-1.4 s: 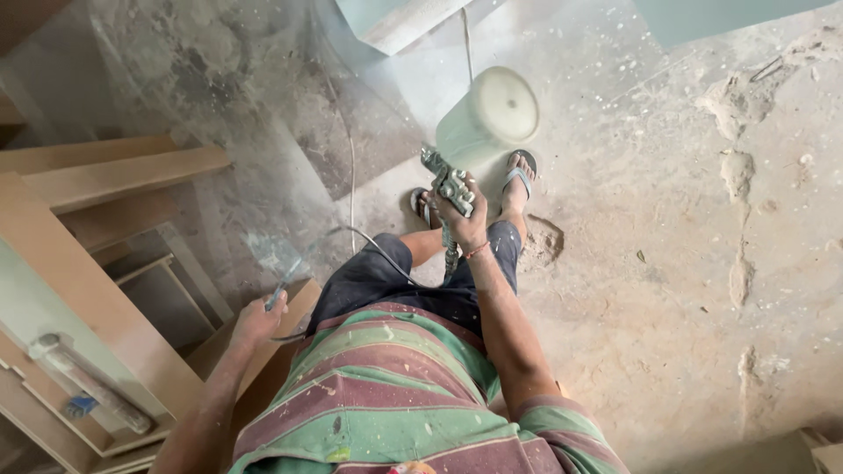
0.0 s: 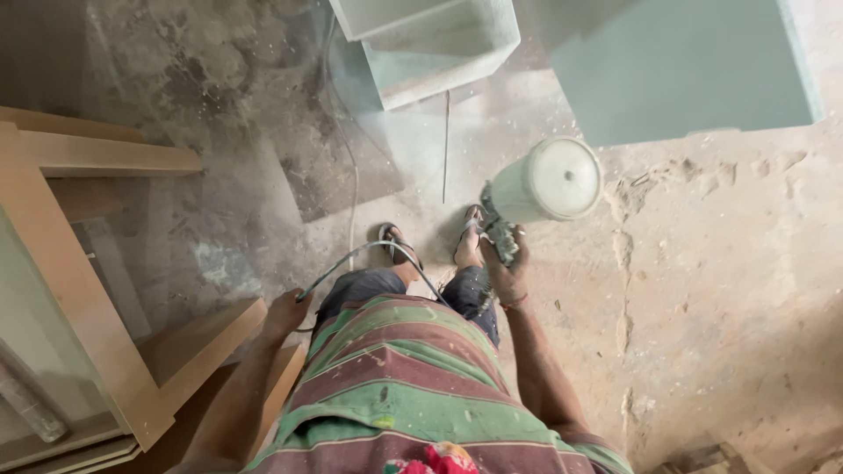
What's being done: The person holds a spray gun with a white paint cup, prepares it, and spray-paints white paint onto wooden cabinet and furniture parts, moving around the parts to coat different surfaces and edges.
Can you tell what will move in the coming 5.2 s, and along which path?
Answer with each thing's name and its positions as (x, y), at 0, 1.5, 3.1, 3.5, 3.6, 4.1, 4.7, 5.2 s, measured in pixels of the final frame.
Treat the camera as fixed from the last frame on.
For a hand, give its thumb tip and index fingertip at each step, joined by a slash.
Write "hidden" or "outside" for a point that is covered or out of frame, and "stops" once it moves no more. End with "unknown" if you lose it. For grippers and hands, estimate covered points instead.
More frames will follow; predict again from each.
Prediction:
spray gun with white paint cup: (516, 195) (565, 164) (330, 128) (291, 89) (287, 76) (220, 0) outside outside
black air hose: (375, 244) (364, 233) (144, 186) (20, 150) outside outside outside outside
left hand: (317, 283)/(310, 295) (316, 275)/(310, 271) outside outside outside outside outside outside
right hand: (484, 244)/(494, 227) (516, 225)/(529, 197) (319, 196)/(313, 171) (276, 155)/(268, 133) (270, 139)/(265, 120) (210, 77)/(197, 34) outside outside

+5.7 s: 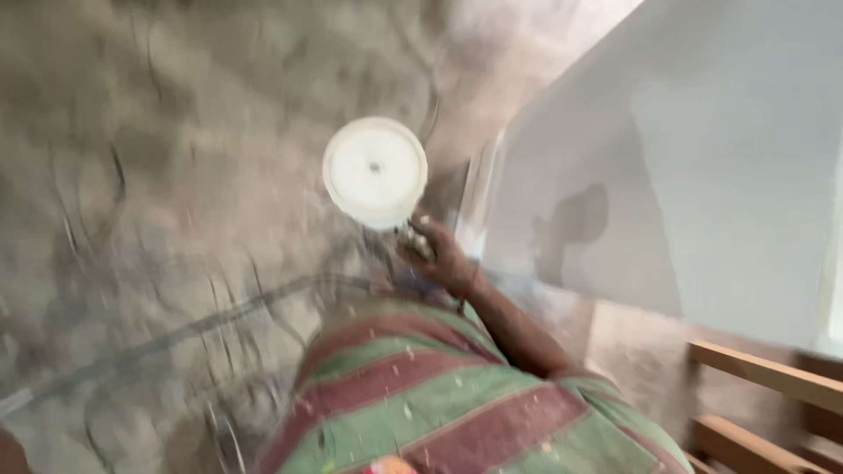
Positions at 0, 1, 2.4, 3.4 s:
spray gun with white paint cup: (385, 191) (425, 40) (581, 1) (812, 66)
black air hose: (217, 320) (306, 57) outside outside
left hand: (27, 363)/(23, 375) (166, 12)/(155, 38) outside outside
right hand: (404, 256)/(405, 237) (382, 80)/(406, 69) outside (778, 23)/(791, 36)

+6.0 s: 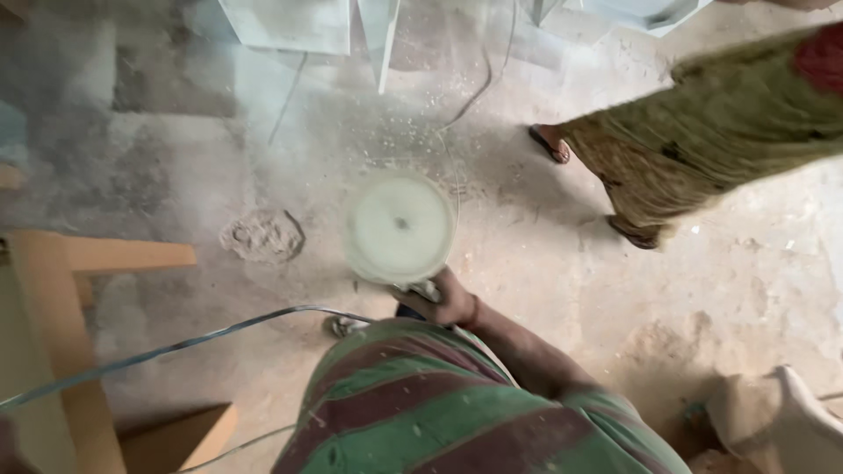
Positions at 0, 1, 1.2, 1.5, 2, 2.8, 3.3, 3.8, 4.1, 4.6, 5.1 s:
spray gun with white paint cup: (402, 244) (609, 227) (606, 230) (623, 212) (678, 93) outside (528, 26) outside outside outside outside
black air hose: (224, 330) (420, 278) (421, 279) (418, 281) (445, 225) (493, 184) (515, 181) (514, 158) (523, 153) (530, 163) (506, 131)
left hand: (23, 343)/(26, 366) (368, 318)/(363, 327) (372, 315)/(366, 327) (370, 317)/(364, 333) (410, 274)/(406, 286) (474, 251)/(476, 269) (515, 245)/(517, 261) (532, 233)/(539, 246) (542, 228)/(548, 240) (546, 228)/(551, 241) (538, 221)/(544, 233)
right hand: (399, 288)/(394, 263) (578, 283)/(579, 261) (586, 281)/(588, 258) (598, 258)/(599, 232) (648, 148)/(649, 109) (609, 57)/(603, 43) (552, 68)/(541, 52) outside (579, 11)/(577, 3) (557, 21)/(553, 11) outside

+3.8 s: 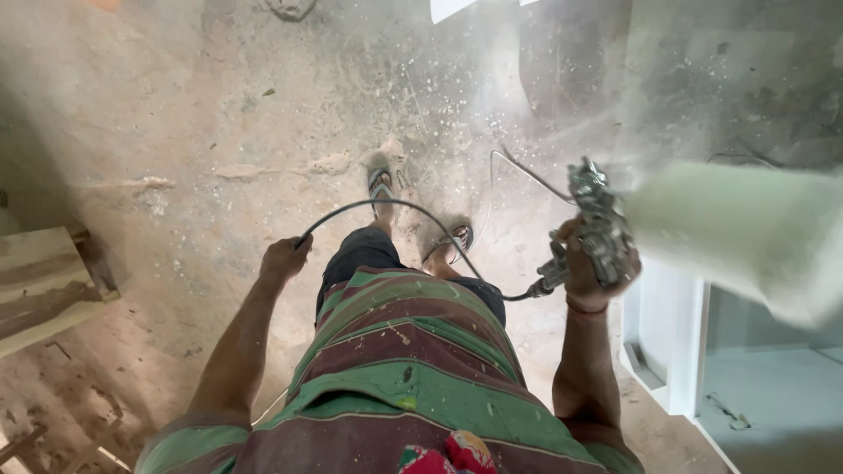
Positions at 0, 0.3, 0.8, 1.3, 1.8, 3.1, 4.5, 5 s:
spray gun with white paint cup: (659, 224) (617, 167) (578, 135) (711, 223) (570, 108) (630, 98) (668, 108) (628, 79)
black air hose: (411, 205) (421, 216) (413, 227) (441, 189) (417, 207) (425, 194) (434, 179) (414, 174)
left hand: (314, 236)/(310, 250) (324, 246)/(320, 260) (327, 252)/(323, 265) (329, 239)/(326, 253) (334, 226)/(329, 240) (325, 220)/(323, 234) (318, 190)/(313, 205) (313, 196)/(308, 214)
right hand: (573, 227)/(594, 219) (550, 203)/(554, 195) (546, 189)/(555, 178) (611, 207)/(612, 183) (546, 170)/(558, 154) (568, 144)/(584, 133) (581, 150)/(594, 139) (571, 137)/(590, 122)

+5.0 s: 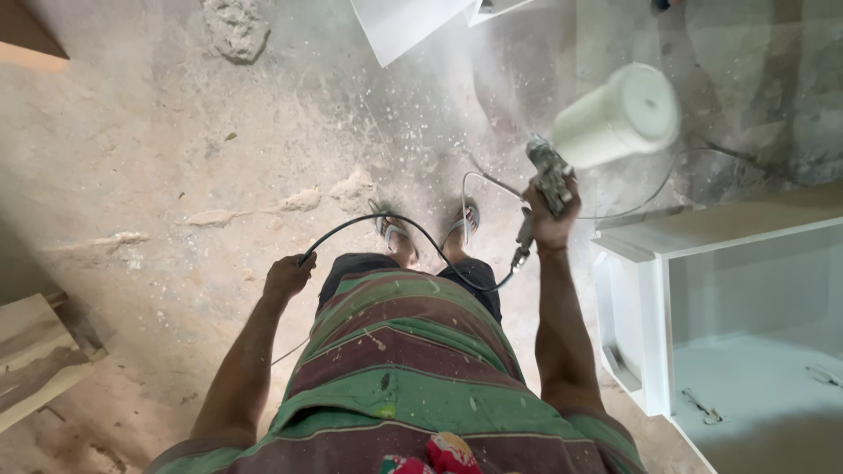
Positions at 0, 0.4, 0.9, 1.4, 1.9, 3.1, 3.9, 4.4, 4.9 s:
spray gun with white paint cup: (577, 140) (685, 235) (542, 110) (684, 215) (540, 103) (556, 89) (583, 105) (602, 109) (610, 103)
black air hose: (406, 219) (418, 191) (404, 223) (418, 196) (409, 230) (414, 233) (412, 220) (402, 211) (390, 193)
left hand: (319, 252)/(315, 266) (308, 244)/(306, 259) (314, 260)/(312, 275) (316, 247)/(314, 262) (320, 269)/(318, 283) (321, 271)/(320, 286) (316, 266)/(315, 279) (297, 243)/(296, 257) (281, 227)/(280, 242)
right hand: (536, 188)/(550, 175) (570, 217)/(605, 192) (522, 170)/(535, 150) (578, 207)/(586, 182) (522, 159)/(535, 133) (534, 150)/(545, 129) (548, 157)/(558, 144) (545, 162)/(554, 151) (535, 155)/(546, 138)

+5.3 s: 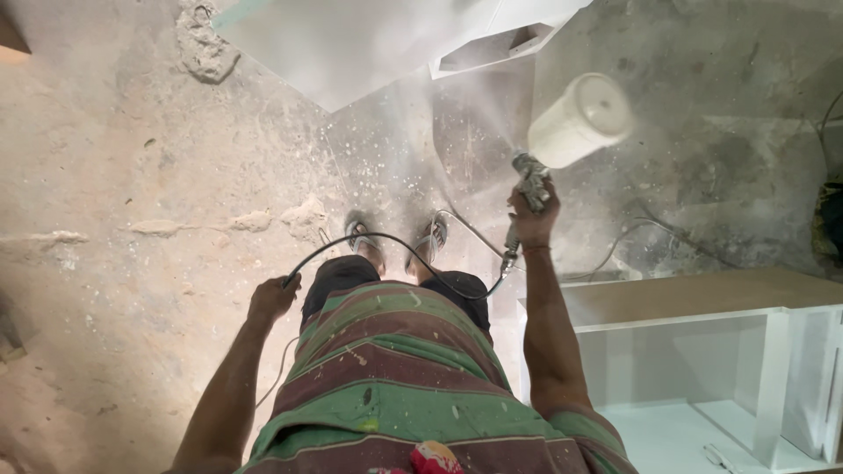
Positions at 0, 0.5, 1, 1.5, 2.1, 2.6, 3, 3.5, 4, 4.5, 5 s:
spray gun with white paint cup: (552, 144) (704, 270) (550, 134) (721, 271) (553, 131) (667, 207) outside outside (662, 146) (620, 145) outside
black air hose: (400, 242) (425, 187) (404, 241) (422, 200) (395, 241) (420, 219) (466, 176) (454, 181) (428, 213) (420, 228) (457, 159)
left hand: (303, 272)/(300, 286) (305, 246)/(304, 259) (305, 271)/(301, 285) (303, 240)/(299, 253) (293, 270)/(290, 284) (310, 232)/(306, 246) (333, 200)/(329, 214) (324, 209)/(321, 226) (314, 235)/(311, 249) (313, 243)/(309, 258) (316, 222)/(315, 240)
right hand: (525, 197)/(537, 185) (619, 240)/(622, 216) (527, 188)/(541, 166) (617, 236)/(619, 216) (518, 176)/(536, 155) (590, 216)/(600, 207) (770, 325)/(809, 261) (744, 278)/(813, 250) (582, 180)/(602, 167) (572, 187)/(593, 172) (699, 234)/(761, 225)

